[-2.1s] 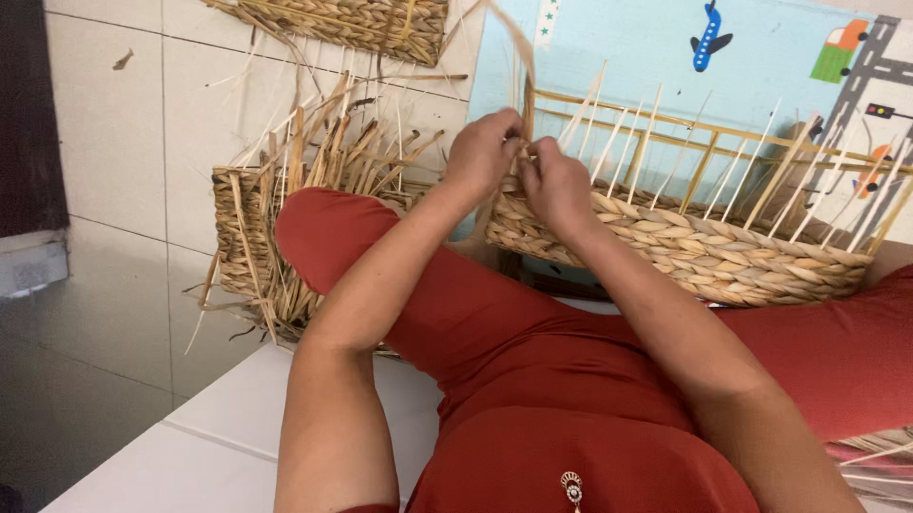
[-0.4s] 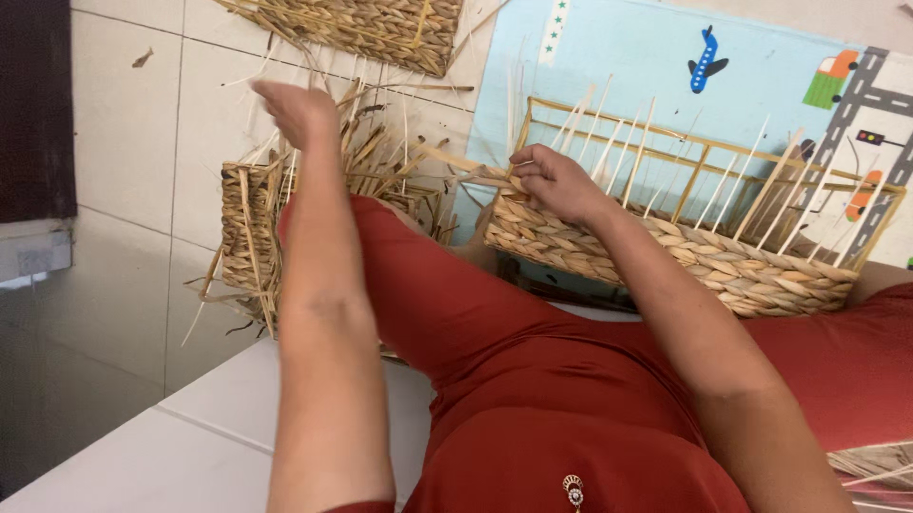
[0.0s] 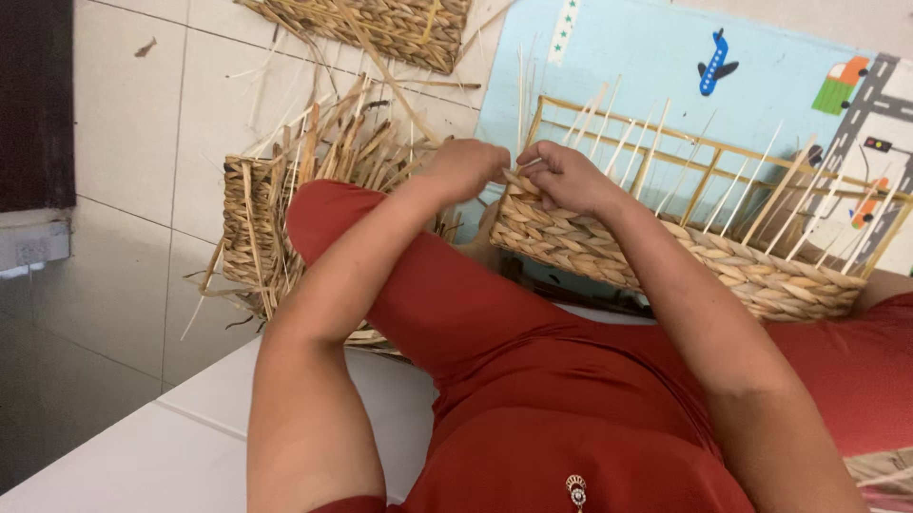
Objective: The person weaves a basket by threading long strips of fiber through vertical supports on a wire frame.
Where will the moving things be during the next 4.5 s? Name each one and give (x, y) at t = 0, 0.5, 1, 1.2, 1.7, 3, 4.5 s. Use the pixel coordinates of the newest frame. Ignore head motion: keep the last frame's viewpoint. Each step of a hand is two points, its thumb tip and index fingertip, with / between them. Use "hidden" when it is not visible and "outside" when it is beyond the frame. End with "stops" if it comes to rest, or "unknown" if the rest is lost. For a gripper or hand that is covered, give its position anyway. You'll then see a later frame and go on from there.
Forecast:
partly woven wire-frame basket: (692, 231) (694, 222) (680, 121) (684, 92) (684, 172) (674, 181) (684, 153)
long dried fiber strip: (404, 103) (484, 152) (659, 166) (689, 292) (675, 333) (649, 338) (622, 309)
left hand: (491, 175)/(495, 169) (473, 156)/(473, 154) (524, 287)/(558, 245) (505, 259)/(506, 214) (566, 227)/(513, 157) (798, 289)/(835, 214) (391, 304)/(362, 258)
right hand: (533, 175)/(522, 163) (496, 162)/(510, 164) (821, 12)/(832, 8) outside (804, 244)/(825, 237) (804, 245)/(798, 224) (748, 239)/(751, 230)

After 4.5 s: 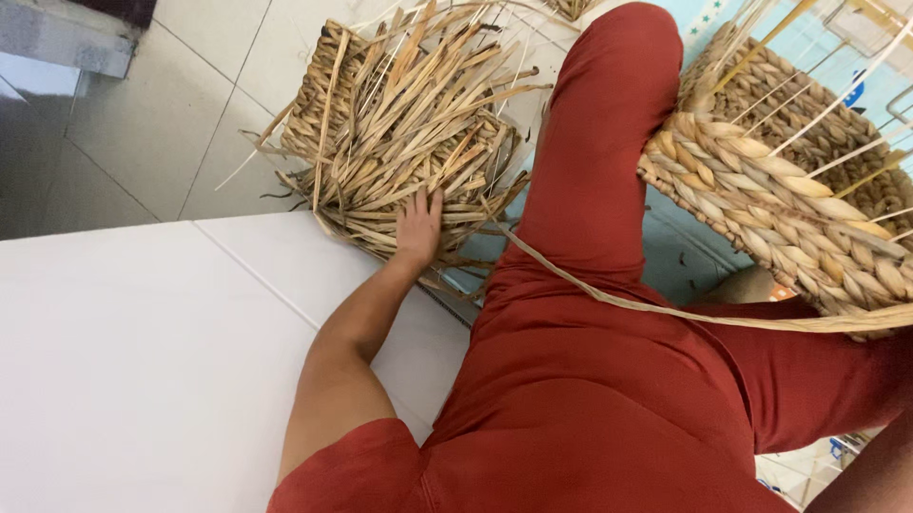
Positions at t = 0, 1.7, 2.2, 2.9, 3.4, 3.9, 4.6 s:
partly woven wire-frame basket: (792, 178) (838, 166) (827, 167) (799, 152) (792, 157) (833, 154) (813, 158)
long dried fiber strip: (671, 312) (721, 311) (763, 311) (733, 309) (774, 275) (818, 238) (737, 284)
long dried fiber strip: hidden (830, 184) (675, 174) (648, 200) (594, 165) (591, 143) (758, 151)
left hand: (442, 238)/(435, 181) (693, 167)/(726, 83) (856, 248)/(882, 248) (899, 265)/(904, 249) (849, 225)/(853, 223) (815, 150)/(840, 156) outside
right hand: (827, 278)/(833, 271) outside outside outside outside (878, 249)/(882, 257) (908, 269)/outside

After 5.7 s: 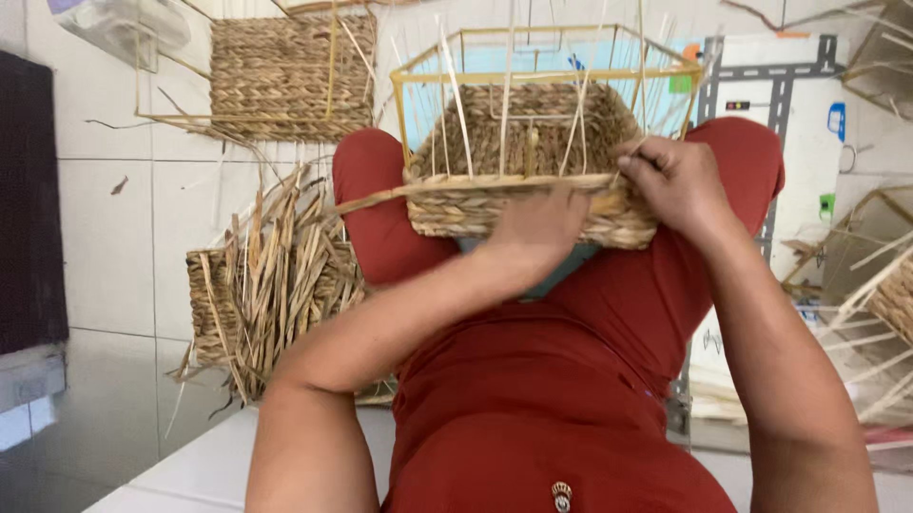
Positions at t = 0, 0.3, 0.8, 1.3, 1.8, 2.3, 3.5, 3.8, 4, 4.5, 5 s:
long dried fiber strip: (549, 185) (430, 187) (554, 110) (559, 110) (411, 217) (408, 220) (396, 172) (394, 215) (397, 204) (394, 228) (418, 217)
long dried fiber strip: (471, 184) (408, 193) (468, 162) (475, 305) (520, 245) (565, 182) (397, 297) (499, 251) (548, 203) (379, 239) (445, 183)
left hand: (567, 211)/(569, 194) (560, 170)/(549, 165) (588, 173)/(574, 174) (593, 214)/(602, 199) (548, 161)/(523, 102) (565, 204)/(546, 178) (570, 209)/(579, 206) (537, 165)/(529, 148) (555, 209)/(533, 201) (516, 168)/(517, 158) (526, 236)/(527, 226)
right hand: (625, 154)/(620, 146) (624, 160)/(625, 153) (601, 174)/(611, 165) (595, 171)/(600, 161) (594, 178)/(597, 174) (597, 162)/(600, 152) (578, 155)/(590, 142) (579, 181)/(568, 168) (579, 163)/(579, 151) (551, 175)/(555, 148) (562, 163)/(568, 159)

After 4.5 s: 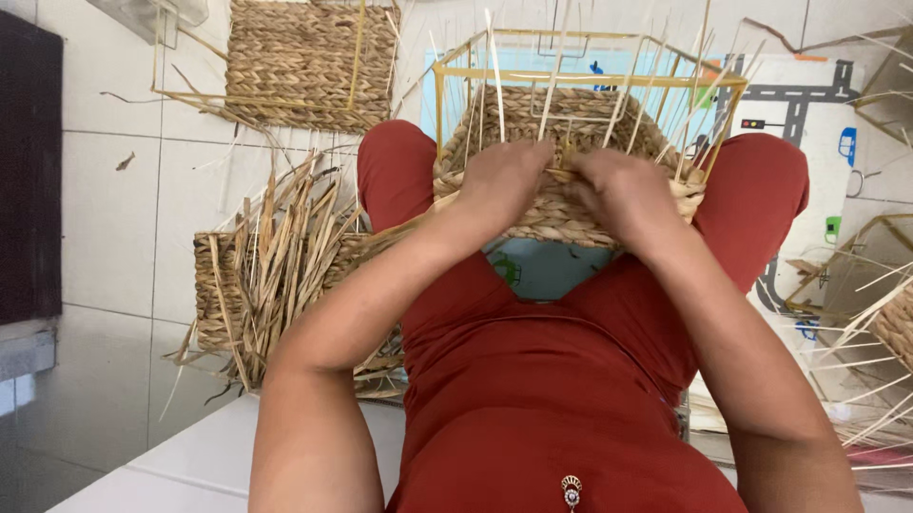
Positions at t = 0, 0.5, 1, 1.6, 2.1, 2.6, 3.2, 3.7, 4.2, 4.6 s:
long dried fiber strip: (414, 222) (435, 215) (402, 239) (401, 247) (412, 251) (412, 252) (425, 259) (466, 274) (471, 267) (471, 267)
long dried fiber strip: (399, 232) (468, 182) (481, 157) (460, 209) (527, 227) (598, 313) (693, 153) (695, 156) (580, 162) (433, 166)
left hand: (537, 172)/(539, 163) (541, 240)/(543, 230) (577, 170)/(579, 158) (573, 159)/(565, 150) (549, 174)/(548, 176) (534, 195)/(535, 185) (531, 237)/(554, 212) (501, 173)/(490, 172) (420, 174)/(419, 168) (331, 152)/(347, 155)
right hand: (572, 182)/(579, 156) (583, 171)/(589, 167) (580, 178)/(588, 167) (582, 156)/(584, 144) (629, 150)/(625, 152) (583, 176)/(595, 148) (584, 175)/(584, 143) (504, 222)/(505, 218) (513, 252)/(504, 230) (590, 192)/(592, 183)

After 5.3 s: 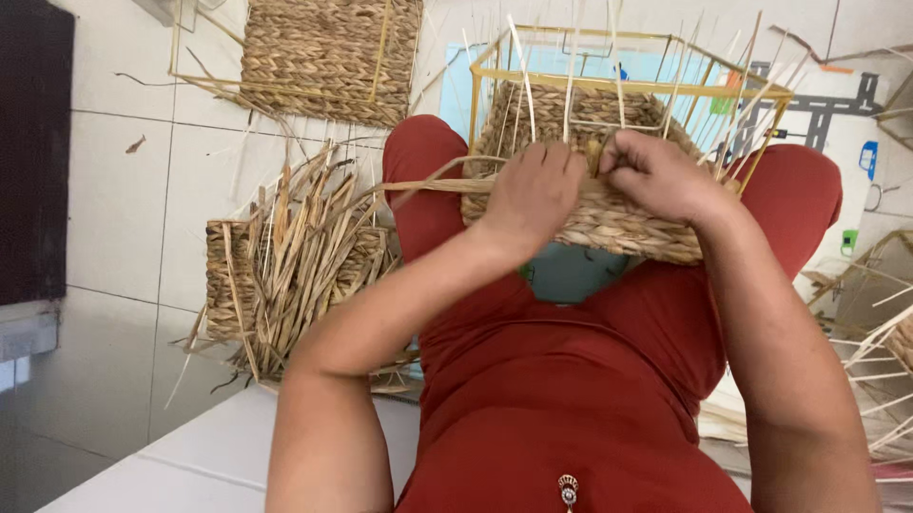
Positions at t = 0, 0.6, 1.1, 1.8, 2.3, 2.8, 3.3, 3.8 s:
long dried fiber strip: (456, 185) (491, 108) (510, 132) (663, 133) (511, 122) (478, 209) (455, 228) (411, 192)
long dried fiber strip: (428, 185) (433, 178) (418, 246) (418, 244) (487, 234) (561, 213) (560, 223) (381, 227)
left hand: (559, 187)/(563, 172) (553, 174)/(544, 171) (589, 142)/(575, 158) (551, 158)/(539, 103) (472, 168)/(482, 170) (565, 209)/(564, 222) (564, 209)/(561, 216) (527, 177)/(527, 163)
right hand: (611, 180)/(607, 176) (576, 168)/(585, 168) (594, 190)/(591, 177) (572, 184)/(568, 174) (574, 168)/(572, 160) (575, 163)/(581, 164) (574, 164)/(582, 170) (571, 154)/(582, 152)

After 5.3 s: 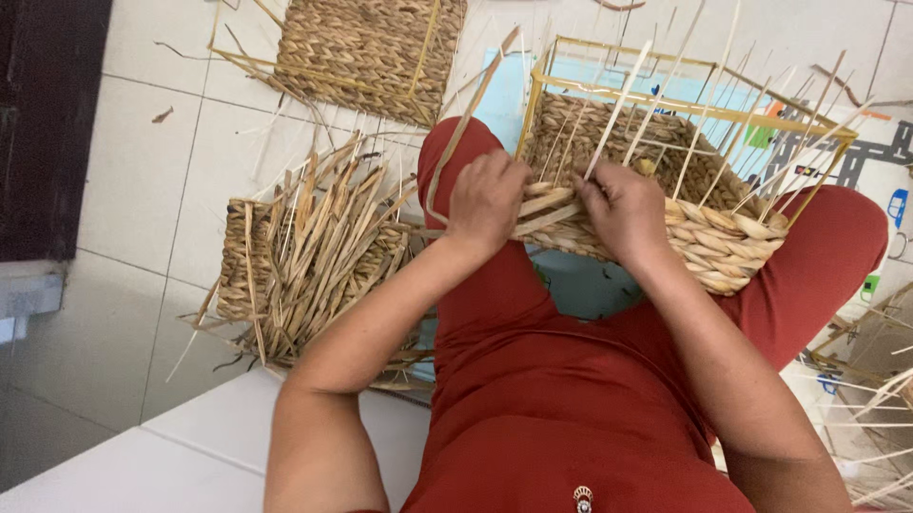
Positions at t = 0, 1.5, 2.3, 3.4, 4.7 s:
partly woven wire-frame basket: (663, 174) (662, 170) (664, 178) (640, 171) (660, 174)
long dried fiber strip: (449, 145) (470, 167) (453, 162) (503, 158) (466, 155)
long dried fiber strip: (535, 224) (462, 235) hidden (484, 231) hidden
long dried fiber strip: hidden hidden hidden (301, 198) (443, 199)
left hand: (524, 179)/(529, 169) (553, 207)/(569, 202) (512, 189)/(504, 181) (316, 241)/(317, 239) (556, 191)/(558, 168)
right hand: (578, 181)/(576, 171) (557, 183)/(562, 178) (532, 189)/(545, 176) (585, 206)/(592, 209) (570, 181)/(575, 176)

